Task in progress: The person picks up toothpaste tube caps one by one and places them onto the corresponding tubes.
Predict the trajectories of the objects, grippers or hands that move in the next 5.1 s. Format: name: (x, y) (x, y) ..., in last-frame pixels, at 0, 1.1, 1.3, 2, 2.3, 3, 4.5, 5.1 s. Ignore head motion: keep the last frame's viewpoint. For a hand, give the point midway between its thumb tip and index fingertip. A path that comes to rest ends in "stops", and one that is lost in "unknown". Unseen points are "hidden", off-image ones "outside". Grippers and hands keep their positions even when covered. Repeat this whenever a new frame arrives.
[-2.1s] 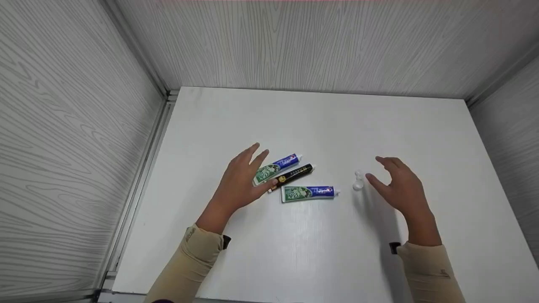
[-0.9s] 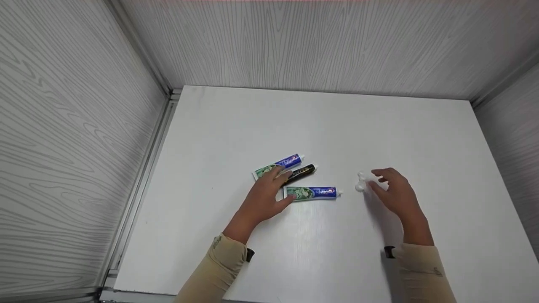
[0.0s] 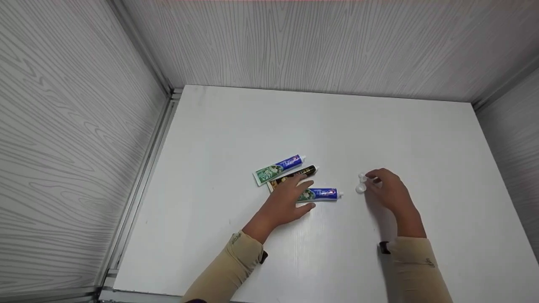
small white toothpaste cap: (363, 181) (362, 181) (364, 180) (368, 180) (366, 182) (353, 190) (345, 198) (345, 202)
left hand: (310, 189) (320, 193) (322, 192) (320, 190) (320, 191) (320, 192) (321, 196) (322, 199)
right hand: (364, 175) (360, 176) (360, 176) (364, 176) (361, 179) (347, 187) (342, 196) (340, 197)

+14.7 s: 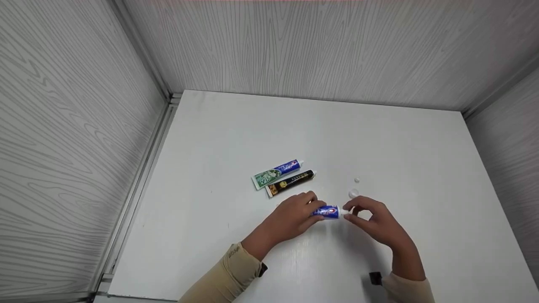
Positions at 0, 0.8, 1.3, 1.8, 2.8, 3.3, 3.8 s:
blue and green toothpaste tube: (312, 211) (307, 209) (300, 206) (296, 206) stops
small white toothpaste cap: (344, 212) (339, 210) (331, 206) (326, 207) stops
left hand: (321, 209) (318, 205) (310, 202) (306, 201) (304, 200) (296, 182) (285, 168)
right hand: (340, 209) (344, 203) (351, 198) (349, 199) (350, 191) (356, 178) (356, 175)

